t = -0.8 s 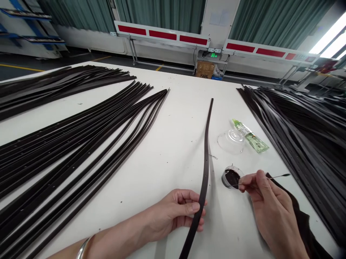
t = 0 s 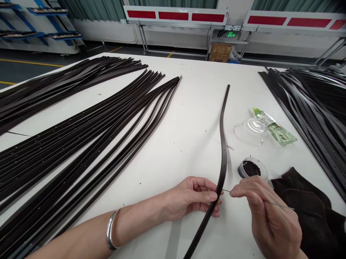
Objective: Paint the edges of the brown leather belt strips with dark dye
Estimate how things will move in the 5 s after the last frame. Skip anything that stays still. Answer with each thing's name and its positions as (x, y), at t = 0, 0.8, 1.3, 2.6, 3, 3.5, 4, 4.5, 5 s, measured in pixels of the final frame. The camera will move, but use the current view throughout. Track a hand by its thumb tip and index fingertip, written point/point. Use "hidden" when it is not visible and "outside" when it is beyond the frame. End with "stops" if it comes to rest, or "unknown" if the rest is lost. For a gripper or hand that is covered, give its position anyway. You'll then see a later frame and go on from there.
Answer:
thin metal dye applicator rod: (261, 201) (263, 204) (262, 203) (272, 163) (282, 165) (283, 183) (269, 208) stops
right hand: (250, 196)/(237, 199) (245, 195)/(232, 197) (239, 183)/(243, 182) (261, 164)/(256, 170) (268, 164)/(260, 170) (277, 180)/(259, 184) (251, 203)/(238, 204) (246, 202)/(234, 204) (245, 201)/(231, 201)

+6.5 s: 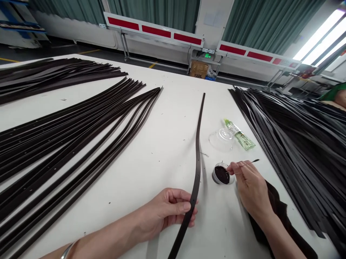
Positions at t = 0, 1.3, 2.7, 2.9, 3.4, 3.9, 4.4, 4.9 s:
thin metal dye applicator rod: (241, 166) (238, 209) (237, 213) (230, 200) (229, 179) (240, 169) (235, 169) (244, 183)
left hand: (193, 206)/(193, 205) (193, 209)/(195, 205) (192, 207)/(195, 205) (191, 205)/(194, 203) (193, 215)/(199, 211) (194, 208)/(194, 205) stops
right hand: (233, 167)/(228, 173) (225, 205)/(212, 209) (222, 208)/(207, 209) (220, 192)/(214, 188) (213, 169)/(216, 164) (232, 168)/(228, 177) (229, 169)/(227, 177) (239, 182)/(226, 189)

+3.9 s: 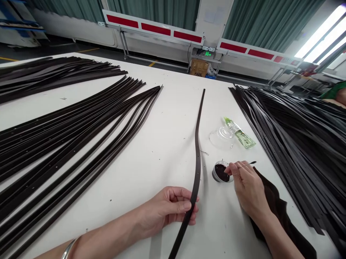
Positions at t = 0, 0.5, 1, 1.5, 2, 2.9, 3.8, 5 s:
thin metal dye applicator rod: (240, 167) (235, 167) (244, 181) (235, 204) (229, 202) (228, 203) (224, 203) (233, 166)
right hand: (231, 166)/(227, 175) (229, 167)/(227, 175) (238, 179)/(226, 186) (218, 200)/(208, 205) (213, 199)/(203, 206) (212, 201)/(202, 204) (203, 190)/(209, 187) (226, 166)/(225, 175)

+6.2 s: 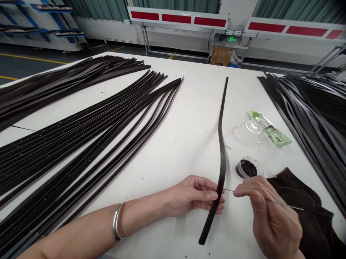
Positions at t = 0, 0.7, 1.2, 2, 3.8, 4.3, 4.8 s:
dark brown leather belt strip: (222, 146) (222, 146) (222, 146) (213, 193) (201, 155) (175, 134) (145, 162)
thin metal dye applicator rod: (276, 203) (262, 199) (261, 199) outside hidden (180, 111) (178, 114)
left hand: (221, 197)/(222, 192) (220, 197)/(222, 193) (221, 197)/(222, 193) outside unknown
right hand: (252, 196)/(239, 198) (242, 195)/(231, 199) (241, 195)/(228, 198) outside/(284, 244) (189, 128)/(194, 124) (171, 115)/(175, 113) (169, 116)/(173, 116)

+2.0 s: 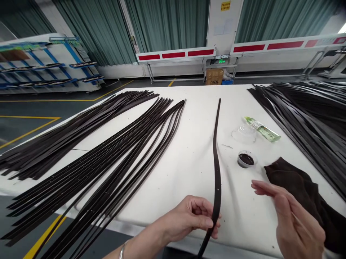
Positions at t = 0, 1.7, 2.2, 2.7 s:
dark brown leather belt strip: (217, 167) (209, 156) (186, 143) (168, 162)
thin metal dye applicator rod: (289, 212) hidden (188, 124) (187, 126)
right hand: (277, 201)/(261, 187) (196, 135)/(200, 132) (181, 128)/(184, 126) (180, 129)/(182, 128)

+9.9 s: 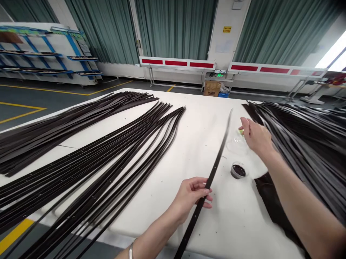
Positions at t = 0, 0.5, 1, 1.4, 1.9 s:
thin metal dye applicator rod: hidden (274, 204) (245, 204) (244, 208) (244, 211)
dark brown leather belt strip: (211, 178) (214, 185) (215, 184) (218, 181) (217, 182)
left hand: (212, 191)/(210, 184) (212, 193)/(211, 191) (214, 197)/(212, 193) stops

